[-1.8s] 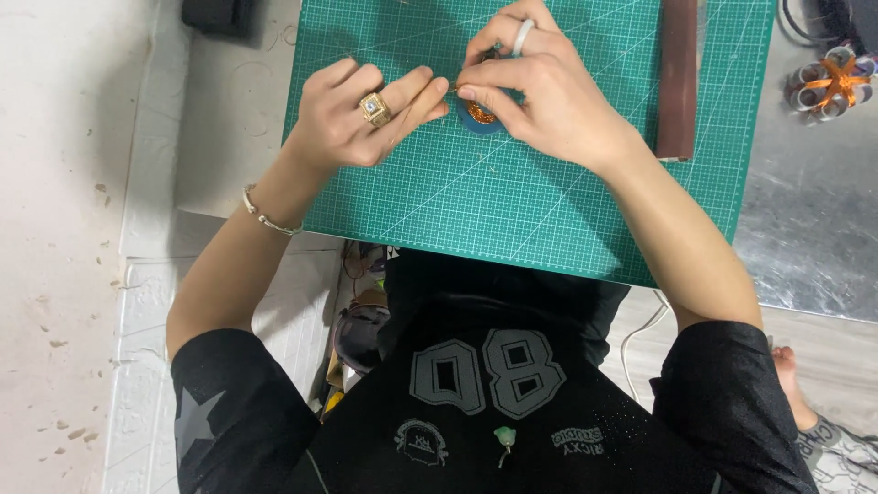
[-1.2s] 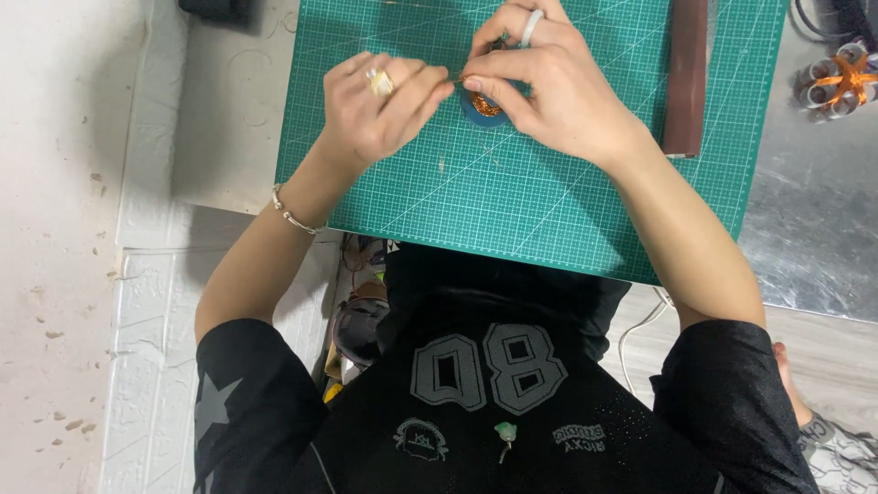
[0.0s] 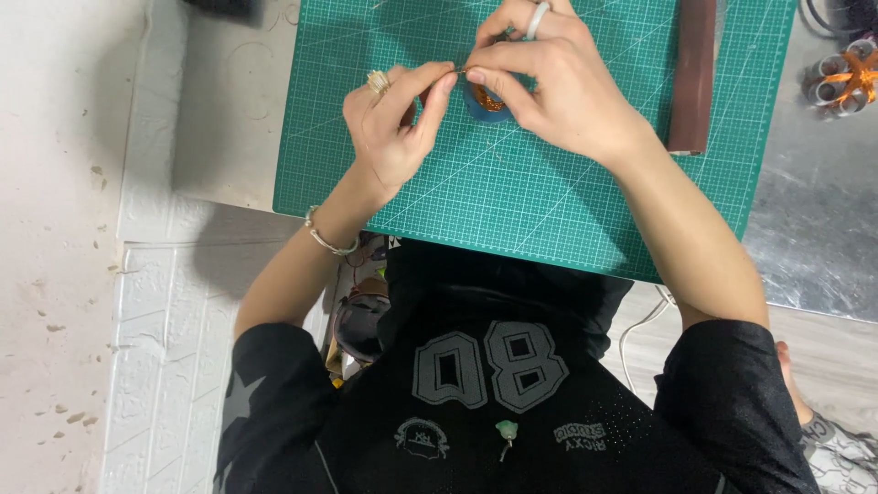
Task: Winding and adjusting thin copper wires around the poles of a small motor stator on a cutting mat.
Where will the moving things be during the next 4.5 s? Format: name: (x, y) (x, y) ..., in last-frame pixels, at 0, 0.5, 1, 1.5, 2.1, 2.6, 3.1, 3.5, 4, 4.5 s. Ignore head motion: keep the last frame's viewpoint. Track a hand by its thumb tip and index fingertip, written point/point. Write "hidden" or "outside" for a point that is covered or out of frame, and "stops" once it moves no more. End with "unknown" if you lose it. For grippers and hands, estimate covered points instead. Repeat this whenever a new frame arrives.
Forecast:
thin copper wire strands: (458, 70) (457, 75) (459, 73) (452, 69) (433, 72) (436, 65) (435, 65) (427, 68) (426, 86) (462, 75)
left hand: (447, 79)/(449, 70) (443, 78)/(448, 86) (441, 77)/(447, 91) (440, 115)/(446, 76) (310, 133)/(319, 115) (625, 347)/(649, 337) (689, 347)/(703, 357) (678, 353)/(692, 349) (598, 398)/(640, 373) (417, 65)/(452, 73)
right hand: (469, 67)/(475, 87) (465, 70)/(486, 99) (473, 70)/(494, 104) (471, 62)/(486, 92) (471, 61)/(479, 79) (468, 68)/(468, 70) (464, 71)/(461, 70) (464, 73)/(461, 75) (468, 76)/(468, 74) (485, 64)/(484, 77)

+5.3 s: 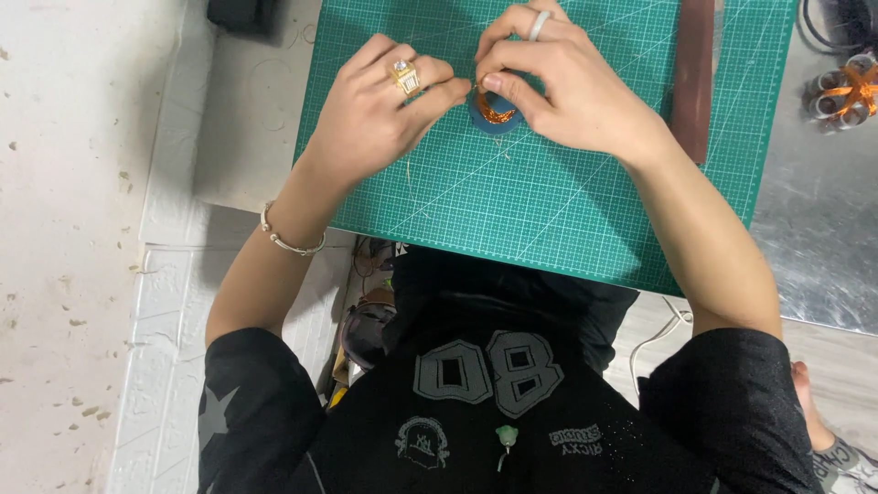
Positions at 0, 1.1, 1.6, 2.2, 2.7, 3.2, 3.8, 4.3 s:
left hand: (454, 73)/(462, 87) (446, 62)/(447, 79) (460, 81)/(452, 90) (466, 92)/(465, 102) (479, 94)/(457, 88) (460, 81)/(455, 93) (466, 94)/(458, 101) (438, 96)/(432, 101)

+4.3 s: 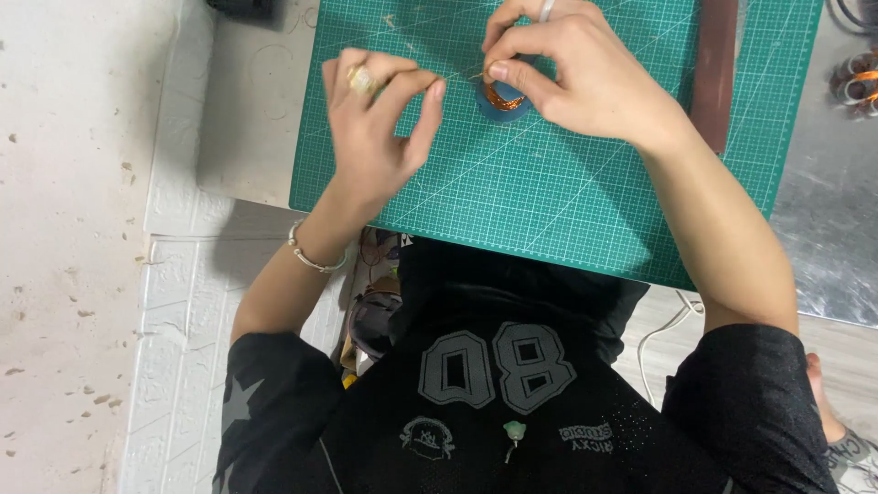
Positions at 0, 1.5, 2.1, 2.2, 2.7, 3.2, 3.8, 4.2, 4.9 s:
thin copper wire strands: (462, 78) (481, 85) (466, 89) (470, 87) (478, 82) (479, 78) (482, 85) (480, 85) (466, 85)
left hand: (441, 82)/(435, 87) (472, 89)/(453, 106) (430, 86)/(446, 107) (412, 76)/(455, 92) (454, 67)/(464, 81) (471, 76)/(471, 70) (478, 88)/(486, 87) (471, 85)/(485, 90) (446, 105)/(455, 107)

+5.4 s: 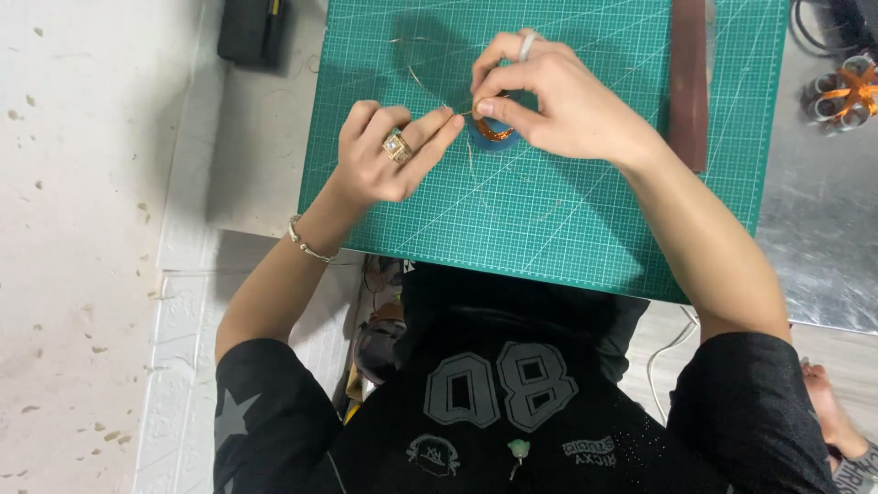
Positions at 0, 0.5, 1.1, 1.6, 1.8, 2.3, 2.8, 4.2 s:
left hand: (442, 118)/(457, 116) (445, 119)/(456, 117) (456, 121)/(449, 126) (443, 125)/(454, 156) (419, 131)/(425, 127) (443, 121)/(453, 124) (461, 128)/(449, 123) (439, 127)/(453, 123)

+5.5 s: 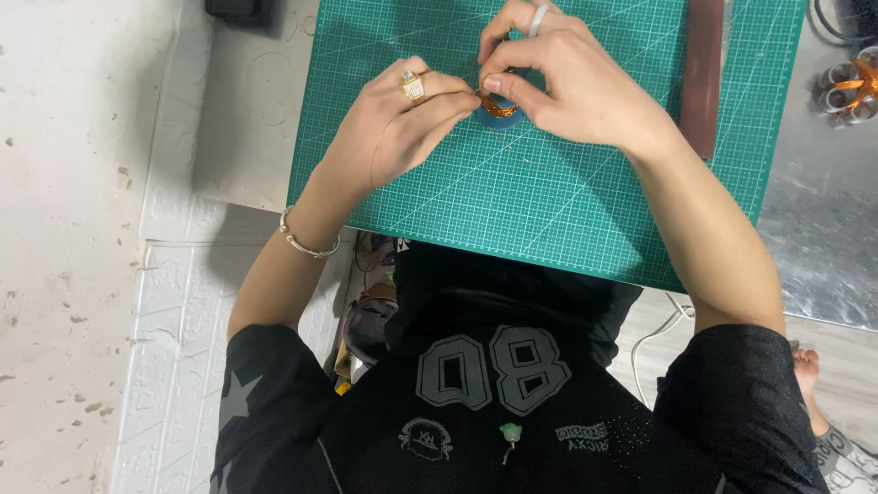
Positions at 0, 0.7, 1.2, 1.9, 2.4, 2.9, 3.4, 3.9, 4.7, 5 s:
thin copper wire strands: (477, 92) (473, 91) (436, 94) (472, 90) (472, 88) (469, 91) (463, 94) (475, 91) (480, 98) (479, 101)
left hand: (471, 105)/(474, 101) (459, 95)/(473, 87) (315, 125)/(344, 132) (455, 89)/(462, 93) (466, 95)/(457, 83) (455, 89)/(461, 115) (442, 113)/(446, 110) (465, 79)/(471, 78) (468, 99)/(476, 104) (469, 102)/(474, 106)

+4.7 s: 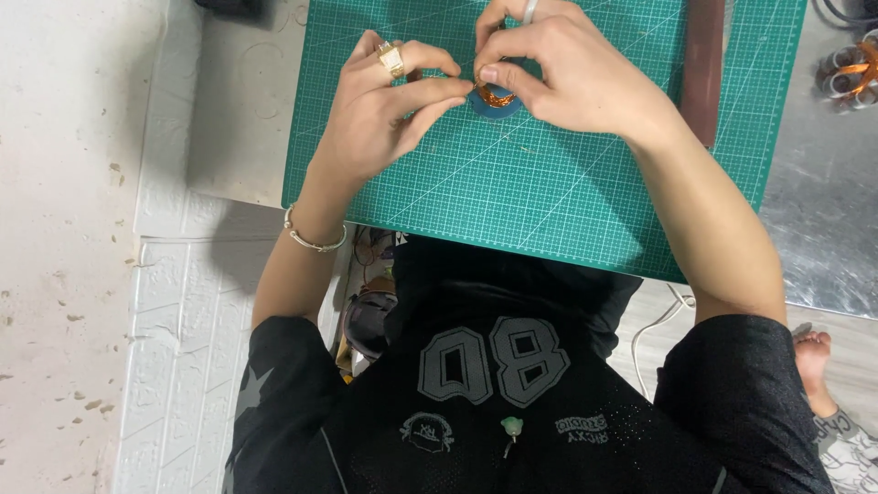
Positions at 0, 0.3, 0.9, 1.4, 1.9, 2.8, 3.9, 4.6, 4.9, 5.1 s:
left hand: (461, 88)/(469, 92) (462, 91)/(468, 95) (445, 79)/(454, 87) (467, 89)/(463, 89) (458, 93)/(450, 78) (457, 95)/(448, 100) (442, 84)/(443, 88) (452, 88)/(451, 82) (446, 84)/(450, 90) (444, 84)/(452, 93)

